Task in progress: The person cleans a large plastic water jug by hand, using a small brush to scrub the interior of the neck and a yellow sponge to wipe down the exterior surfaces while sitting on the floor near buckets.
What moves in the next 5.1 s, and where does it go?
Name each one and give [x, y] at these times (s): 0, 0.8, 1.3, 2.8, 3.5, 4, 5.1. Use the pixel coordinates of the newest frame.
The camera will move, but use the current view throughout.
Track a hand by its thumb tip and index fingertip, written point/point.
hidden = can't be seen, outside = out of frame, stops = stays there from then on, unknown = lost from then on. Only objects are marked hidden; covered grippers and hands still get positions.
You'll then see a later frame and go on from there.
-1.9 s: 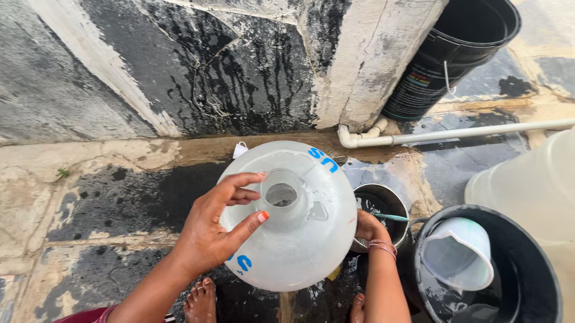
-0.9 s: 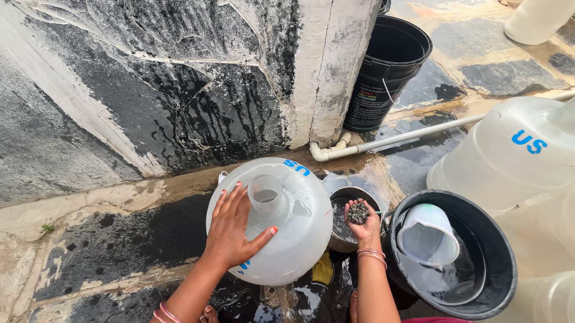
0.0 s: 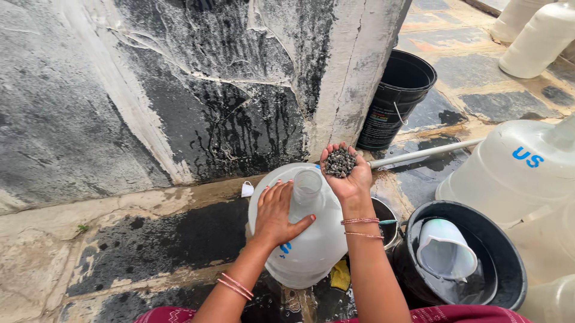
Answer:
large translucent plastic water jug: [301, 229] [293, 238] [292, 234] [299, 225] [295, 225] [278, 224] [268, 246]
handful of dark gravel: [340, 163] [322, 166] [323, 166] hidden hidden hidden hidden
purple and teal toothbrush: [386, 223] [386, 223] [386, 223] hidden hidden [377, 145] [294, 224]
left hand: [313, 218]/[289, 180] [318, 220]/[295, 177] [265, 167]/[309, 163] [278, 183]/[303, 174] [315, 193]/[284, 173] [297, 220]/[282, 191] [284, 257]/[279, 212]
right hand: [353, 149]/[347, 146] [333, 141]/[324, 150] [343, 148]/[321, 153] [394, 188]/[380, 189] [368, 219]/[368, 221] [395, 166]/[400, 159] [299, 240]/[305, 233]

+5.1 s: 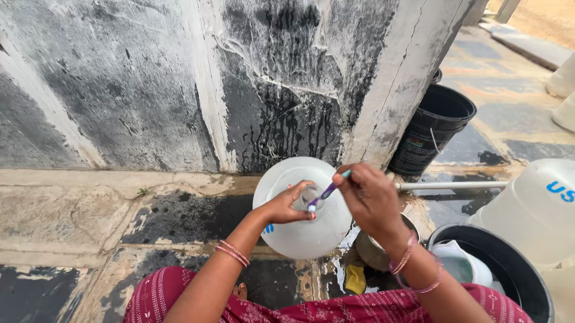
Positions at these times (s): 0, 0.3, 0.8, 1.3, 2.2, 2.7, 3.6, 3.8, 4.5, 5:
purple and teal toothbrush: [328, 191] [310, 195] [316, 202] [320, 200] [321, 199] [321, 202] [336, 186] [319, 198] [330, 185] [332, 187]
left hand: [315, 218]/[315, 185] [312, 220]/[314, 181] [300, 211]/[320, 183] stops
right hand: [337, 175]/[341, 176] [307, 180]/[320, 185] [316, 184]/[323, 190] [318, 183]/[322, 186] [324, 189]/[325, 188] [324, 190]/[326, 188] [350, 165]/[351, 178] [323, 176]/[332, 191] [342, 166]/[337, 176] [335, 173]/[338, 179]

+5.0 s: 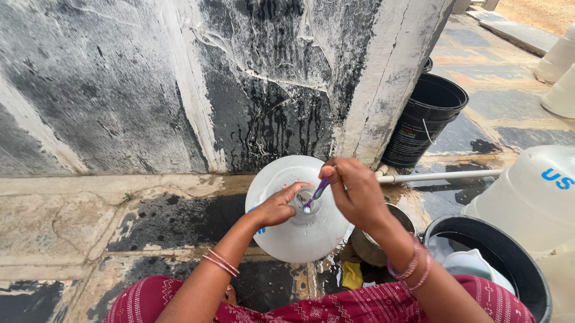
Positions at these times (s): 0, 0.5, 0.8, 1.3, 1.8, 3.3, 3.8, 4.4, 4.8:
purple and teal toothbrush: [321, 188] [316, 191] [309, 202] [314, 191] [318, 193] [315, 203] [313, 204] [313, 201] [306, 203]
left hand: [291, 213]/[310, 185] [299, 217]/[309, 182] [314, 220]/[305, 182] [296, 222]/[309, 189] [300, 224]/[311, 186] [305, 225]/[316, 185] [305, 225]/[313, 184] [310, 221]/[310, 183] [302, 225]/[312, 185]
right hand: [324, 173]/[327, 179] [318, 183]/[319, 183] [310, 188]/[311, 186] [323, 182]/[321, 181] [324, 183]/[324, 182] [315, 189]/[317, 190] [313, 195]/[314, 193] [313, 193]/[315, 191] [309, 194]/[309, 192]

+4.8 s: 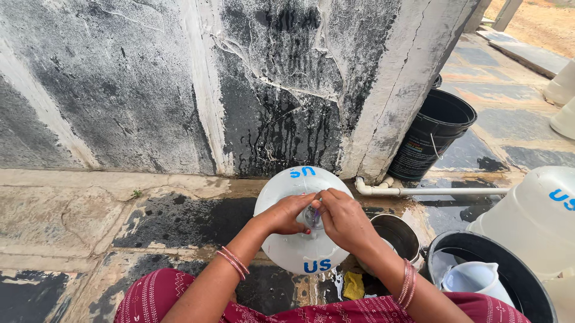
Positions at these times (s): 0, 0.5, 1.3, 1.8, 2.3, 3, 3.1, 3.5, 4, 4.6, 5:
purple and teal toothbrush: [318, 212] [317, 210] [329, 203] [320, 218] [327, 208] [323, 217] [323, 215] [324, 209] [322, 212] [319, 219] [325, 213]
left hand: [309, 234]/[321, 194] [310, 233]/[321, 200] [313, 233]/[322, 199] [317, 239]/[326, 210] [315, 238]/[328, 199] [312, 234]/[329, 200] [316, 235]/[327, 198] [320, 230]/[322, 193] [309, 235]/[324, 199] stops
right hand: [321, 203]/[322, 201] [325, 200]/[324, 199] [338, 193]/[341, 196] [322, 211]/[320, 207] [334, 194]/[334, 201] [327, 209]/[327, 205] [324, 207]/[324, 203] [331, 203]/[331, 201] [329, 203]/[329, 201] [320, 208]/[321, 206] [332, 204]/[332, 202]

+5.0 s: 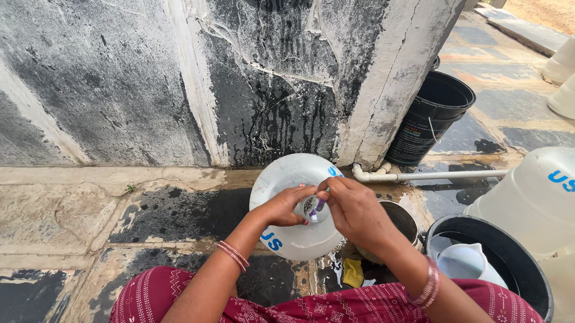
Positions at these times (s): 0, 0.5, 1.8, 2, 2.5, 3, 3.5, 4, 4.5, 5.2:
purple and teal toothbrush: [320, 205] [317, 199] [316, 199] [314, 206] [310, 214] [315, 203] [316, 197] [316, 193] [314, 195] [320, 201]
left hand: [306, 225]/[319, 192] [304, 227]/[320, 191] [303, 225]/[318, 190] [302, 227]/[319, 195] [302, 225]/[319, 198] [312, 221]/[310, 182] [297, 222]/[312, 187] stops
right hand: [326, 195]/[326, 193] [323, 189]/[323, 189] [325, 188]/[319, 191] [319, 190]/[317, 195] [318, 208]/[316, 206] [322, 197]/[321, 196] [323, 189]/[323, 189] [324, 179]/[324, 183] [318, 182]/[319, 183] [326, 192]/[327, 192]

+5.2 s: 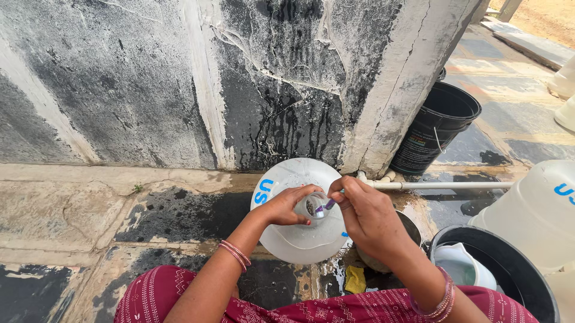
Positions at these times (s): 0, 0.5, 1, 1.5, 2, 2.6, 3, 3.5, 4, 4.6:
purple and teal toothbrush: [330, 204] [313, 208] [323, 198] [317, 208] [316, 211] [324, 203] [319, 207] [323, 207] [316, 213] [321, 207]
left hand: [308, 226]/[322, 191] [311, 223]/[317, 186] [311, 227]/[321, 190] [310, 229]/[322, 191] [308, 227]/[320, 188] [306, 223]/[320, 191] [304, 222]/[318, 187] [321, 227]/[315, 188] [310, 231]/[323, 194] [311, 228]/[319, 193]
right hand: [336, 195]/[337, 195] [322, 205]/[319, 201] [326, 186]/[326, 191] [318, 198]/[320, 199] [317, 208]/[317, 204] [330, 196]/[330, 195] [319, 202]/[320, 198] [322, 198]/[321, 194] [317, 202]/[317, 198] [322, 200]/[321, 198]

